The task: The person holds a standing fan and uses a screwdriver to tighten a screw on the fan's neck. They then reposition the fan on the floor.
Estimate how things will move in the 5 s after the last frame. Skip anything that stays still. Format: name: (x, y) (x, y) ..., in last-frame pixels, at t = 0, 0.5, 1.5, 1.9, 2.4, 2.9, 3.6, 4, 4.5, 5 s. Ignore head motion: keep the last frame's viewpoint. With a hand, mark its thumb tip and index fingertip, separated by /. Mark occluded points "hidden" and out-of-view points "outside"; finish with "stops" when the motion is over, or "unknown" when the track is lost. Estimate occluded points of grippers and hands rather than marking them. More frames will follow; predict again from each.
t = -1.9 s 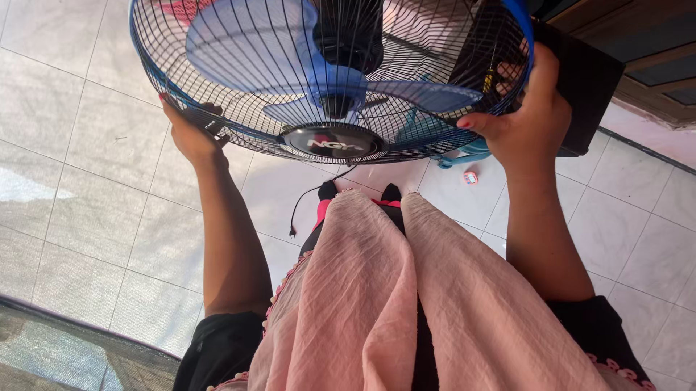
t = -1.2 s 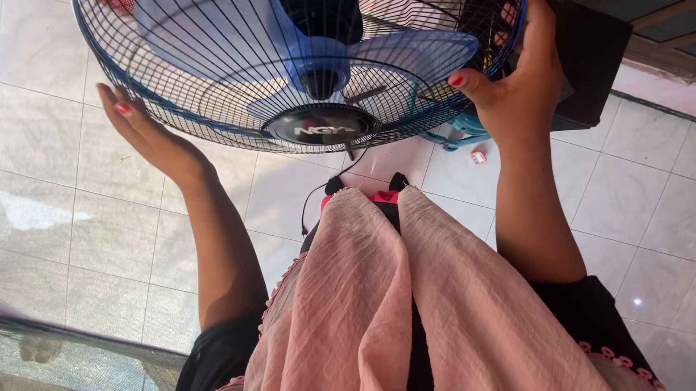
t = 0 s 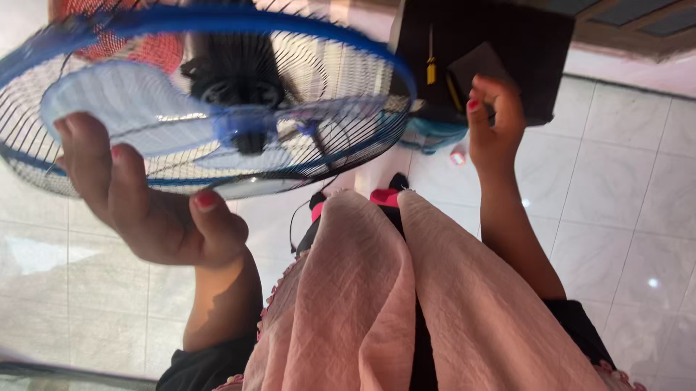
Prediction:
standing fan with blue blades: (246, 126) (246, 126) (246, 126) (246, 126) (246, 126) (246, 126) (305, 53) (341, 56) (347, 59) (349, 74)
dark gray and yellow cloth: (476, 74) (476, 74) (494, 112) (422, 178) (403, 253) (413, 241) (282, 18) (402, 40) (467, 47) (490, 70)
left hand: (198, 207)/(113, 148) (327, 144)/(289, 91) (396, 153)/(397, 141) (384, 152)/(394, 143) (388, 226)/(387, 213) (288, 147)/(282, 129) outside (266, 31)/outside (281, 60)/(281, 5) (307, 112)/(269, 14)
right hand: (468, 103)/(475, 84) (444, 117)/(460, 82) (497, 123)/(503, 108) (428, 185)/(423, 160) (387, 245)/(385, 232) (419, 230)/(414, 223) (325, 68)/(319, 5) (348, 103)/(391, 50) (425, 41)/(456, 28) (494, 89)/(529, 57)

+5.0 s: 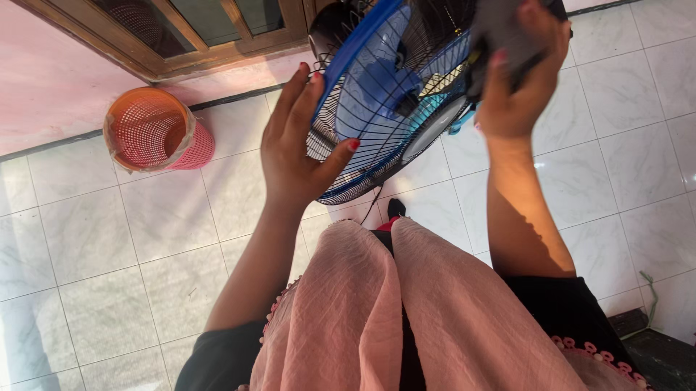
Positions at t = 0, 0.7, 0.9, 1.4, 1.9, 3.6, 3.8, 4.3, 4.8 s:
standing fan with blue blades: (394, 92) (408, 117) (415, 126) (425, 126) (411, 130) hidden (425, 131) (418, 133) (418, 130)
dark gray and yellow cloth: (507, 41) (407, 36) (472, 7) (400, 68) (495, 39) (418, 192) (475, 154) (386, 172) (505, 85)
left hand: (362, 138)/(316, 76) (411, 132)/(350, 52) (406, 136)/(349, 74) (390, 142)/(324, 86) (353, 147)/(277, 90) unknown
right hand: (511, 56)/(532, 17) (427, 53)/(419, 15) (470, 18)/outside (420, 82)/(414, 32) (486, 38)/(486, 23) (429, 203)/(423, 180) (495, 159)/(503, 145) (363, 210)/(352, 182) (493, 107)/(514, 83)

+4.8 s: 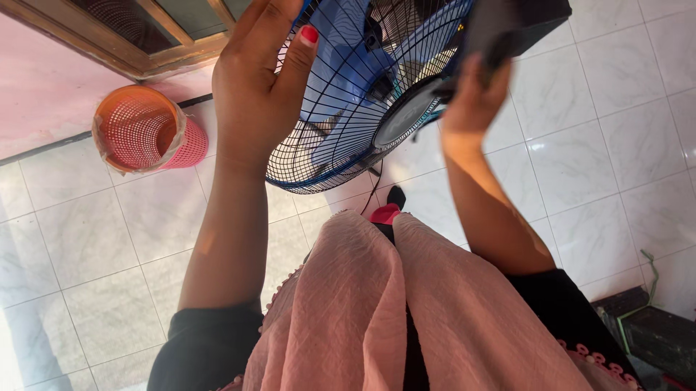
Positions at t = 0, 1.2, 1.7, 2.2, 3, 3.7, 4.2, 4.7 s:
standing fan with blue blades: (375, 74) (369, 86) (377, 78) (400, 70) (421, 49) (406, 45) (394, 50) (378, 57)
dark gray and yellow cloth: (486, 43) (564, 3) (365, 170) (483, 97) (391, 31) (453, 40) (472, 42) (416, 117)
left hand: (308, 34)/outside (321, 45)/outside (320, 35)/outside (379, 70)/outside (364, 27)/outside (362, 60)/outside (355, 63)/outside (344, 71)/(296, 6)
right hand: (474, 68)/(496, 41) (571, 7)/outside (352, 203)/(337, 187) (473, 118)/(477, 108) (387, 58)/outside unknown

